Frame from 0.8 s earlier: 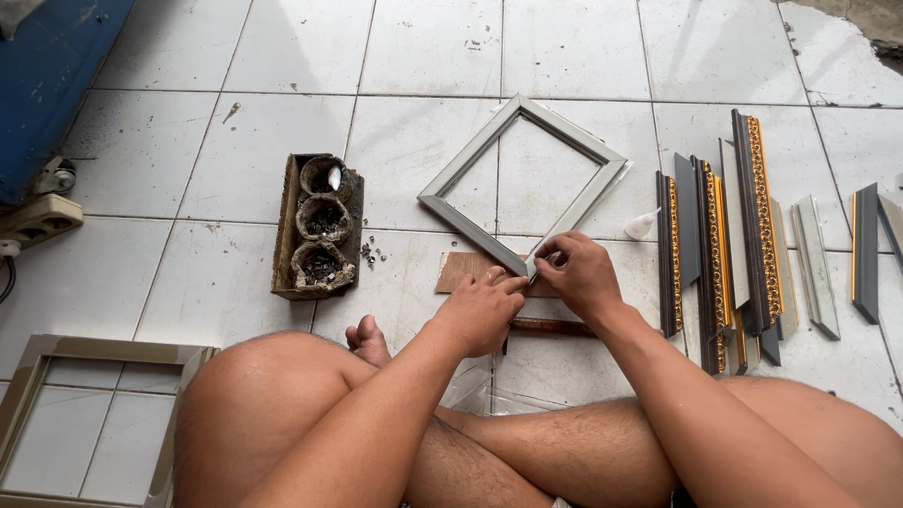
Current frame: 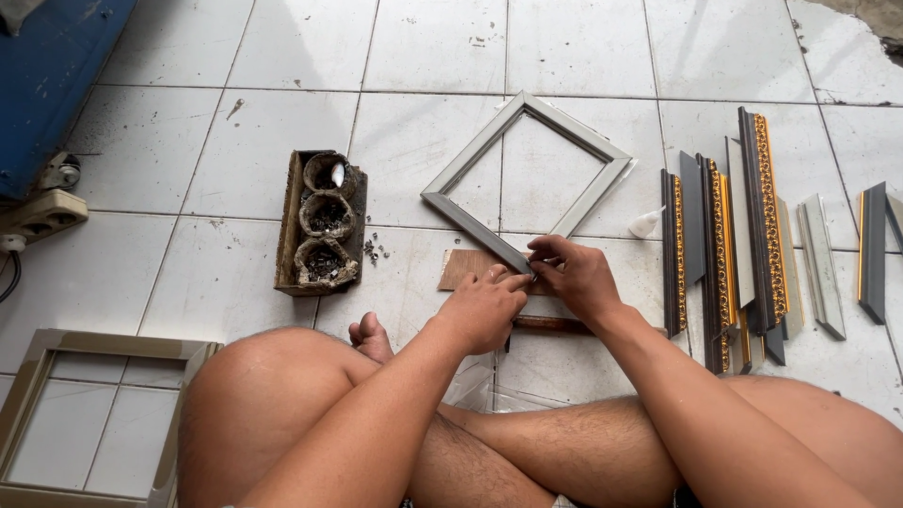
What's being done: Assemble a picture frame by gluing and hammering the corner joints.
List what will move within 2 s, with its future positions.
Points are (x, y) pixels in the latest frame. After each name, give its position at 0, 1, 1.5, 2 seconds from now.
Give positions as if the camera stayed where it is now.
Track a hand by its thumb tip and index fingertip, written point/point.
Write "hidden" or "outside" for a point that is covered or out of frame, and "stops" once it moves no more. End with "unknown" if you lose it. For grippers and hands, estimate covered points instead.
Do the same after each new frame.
small hammer with dark wooden handle: (547, 323) (547, 323) (574, 282) (559, 273)
left hand: (504, 322)/(508, 315) (490, 294)/(496, 284) (502, 315)/(516, 304) (497, 329)/(516, 318)
right hand: (535, 264)/(532, 244) (533, 311)/(537, 289) (573, 299)/(580, 273) (570, 287)/(556, 253)

